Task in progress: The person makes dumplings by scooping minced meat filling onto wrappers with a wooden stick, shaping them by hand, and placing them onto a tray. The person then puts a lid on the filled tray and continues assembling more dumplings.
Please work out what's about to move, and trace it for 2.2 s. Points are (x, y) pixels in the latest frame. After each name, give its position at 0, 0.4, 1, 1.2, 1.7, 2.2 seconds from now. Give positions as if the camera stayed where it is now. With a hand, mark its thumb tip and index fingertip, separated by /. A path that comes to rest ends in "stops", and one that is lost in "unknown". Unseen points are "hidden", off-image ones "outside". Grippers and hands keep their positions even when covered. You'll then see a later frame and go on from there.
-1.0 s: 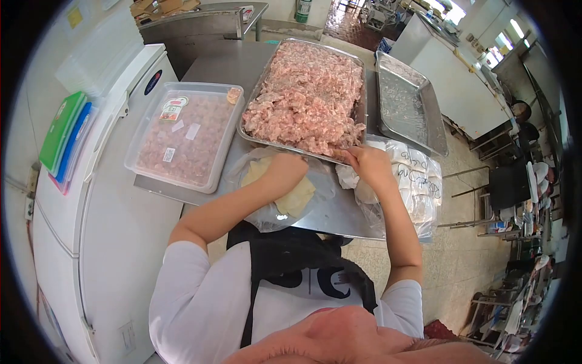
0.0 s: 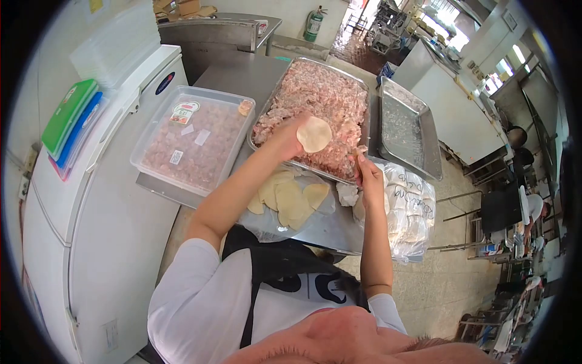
round dumpling wrapper: (314, 135) (305, 129) (305, 120) (313, 125) (305, 134) (302, 138)
wooden stick: (358, 157) (338, 153) (344, 143) (341, 147) (344, 148) (325, 159)
left hand: (307, 114)/(318, 117) (284, 104)/(310, 106) (296, 100)/(308, 105) (322, 134)/(320, 104) (316, 147)/(312, 136) (308, 150)/(314, 124)
right hand: (362, 153)/(350, 155) (343, 160)/(345, 150) (352, 156)/(353, 147) (358, 161)/(350, 159) (354, 164)/(355, 152) (340, 171)/(338, 161)

